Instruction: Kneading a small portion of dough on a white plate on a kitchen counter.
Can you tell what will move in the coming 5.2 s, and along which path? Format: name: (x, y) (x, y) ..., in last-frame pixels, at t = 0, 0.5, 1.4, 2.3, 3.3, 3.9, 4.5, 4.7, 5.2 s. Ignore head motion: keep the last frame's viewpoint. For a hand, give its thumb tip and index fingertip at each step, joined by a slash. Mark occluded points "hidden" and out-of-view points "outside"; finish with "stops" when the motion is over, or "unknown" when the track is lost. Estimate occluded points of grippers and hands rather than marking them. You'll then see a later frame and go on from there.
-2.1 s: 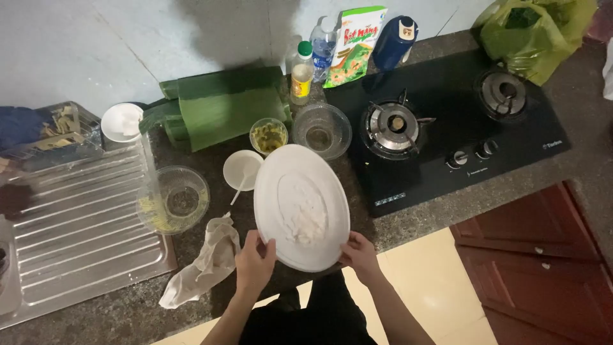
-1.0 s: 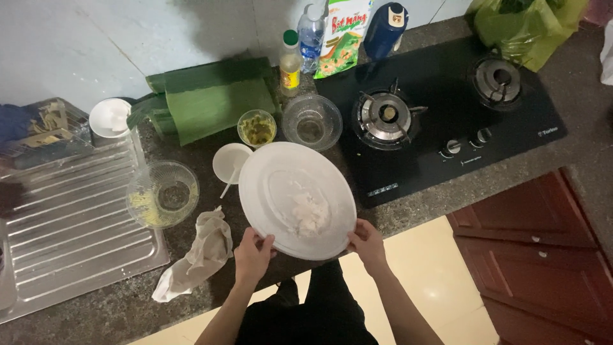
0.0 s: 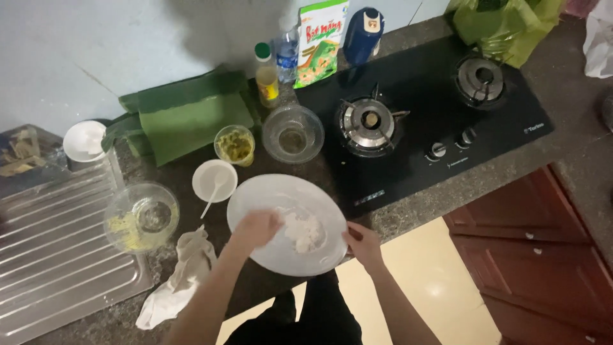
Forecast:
left hand: (276, 221)/(273, 223) (298, 145)/(306, 133) (288, 111)/(301, 123) (316, 249)/(324, 238) (311, 253)/(313, 236) (296, 244)/(296, 219) (293, 240)/(293, 231) (291, 243)/(291, 237) (302, 235)/(301, 231)

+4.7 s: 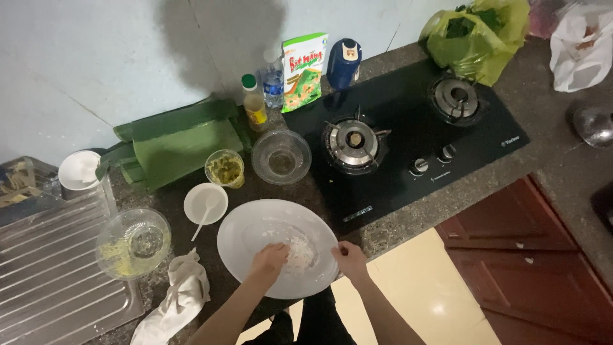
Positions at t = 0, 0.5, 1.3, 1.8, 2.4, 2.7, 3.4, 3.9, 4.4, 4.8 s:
crumbly white dough: (300, 254) (302, 256) (313, 258) (310, 250) (302, 249) (299, 247) (302, 247) (302, 252) stops
left hand: (283, 261)/(283, 255) (293, 252)/(292, 248) (312, 262)/(314, 249) (310, 269)/(315, 263) (290, 269)/(301, 260) (302, 268)/(305, 261) (307, 264)/(306, 245) (293, 262)/(294, 254) (285, 263)/(292, 248) (287, 259)/(290, 242)

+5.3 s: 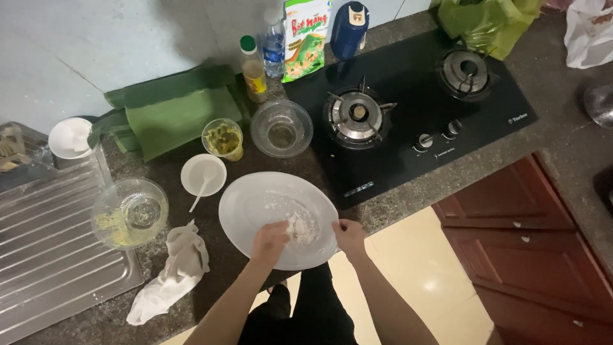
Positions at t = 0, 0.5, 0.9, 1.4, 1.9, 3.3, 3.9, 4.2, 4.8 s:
left hand: (289, 233)/(286, 223) (294, 245)/(298, 226) (296, 241)/(298, 229) (298, 236)/(299, 235) (300, 238)/(300, 229) (298, 239)/(298, 233) (290, 246)/(279, 230) (282, 240)/(281, 239) (299, 241)/(298, 231)

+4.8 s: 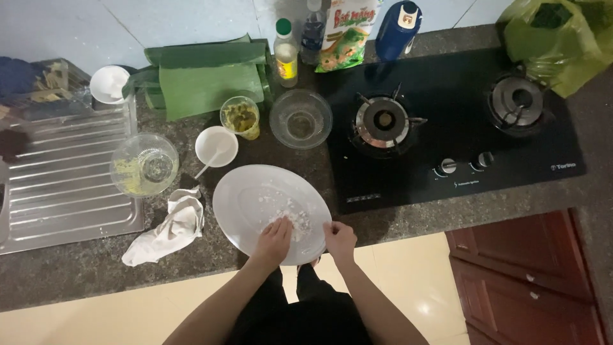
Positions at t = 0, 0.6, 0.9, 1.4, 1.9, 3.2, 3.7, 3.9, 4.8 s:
left hand: (288, 233)/(290, 223) (285, 239)/(279, 215) (284, 239)/(282, 225) (284, 237)/(284, 227) (254, 182)/(249, 170) (298, 241)/(305, 220) (291, 237)/(294, 235) (286, 241)/(290, 234) (273, 242)/(273, 231)

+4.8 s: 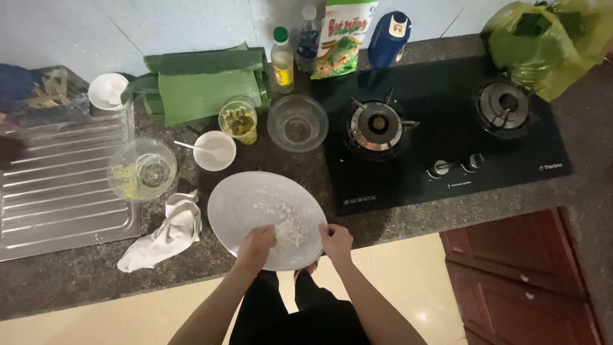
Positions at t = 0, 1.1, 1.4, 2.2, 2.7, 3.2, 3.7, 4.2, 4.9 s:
left hand: (271, 244)/(270, 233) (288, 245)/(288, 229) (284, 236)/(286, 230) (294, 243)/(296, 241) (288, 247)/(295, 237) (268, 217)/(268, 200) (296, 245)/(298, 227) (296, 243)/(295, 238) (287, 228)/(283, 224)

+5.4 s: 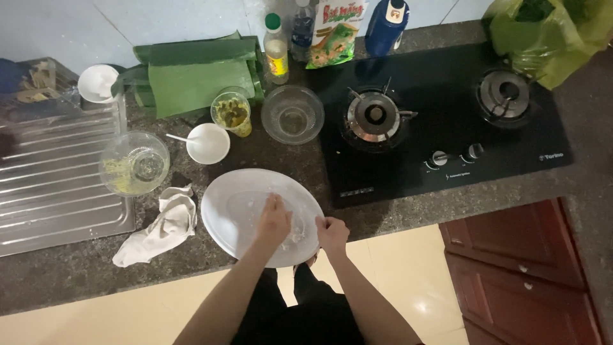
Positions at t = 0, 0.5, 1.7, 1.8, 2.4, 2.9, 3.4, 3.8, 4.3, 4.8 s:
left hand: (286, 215)/(276, 198) (290, 249)/(295, 234) (267, 220)/(266, 217) (279, 235)/(273, 225) (281, 242)/(280, 228) (268, 254)/(270, 231) (276, 238)/(272, 236) (256, 213)/(252, 210) (297, 241)/(289, 217) (292, 237)/(293, 230)

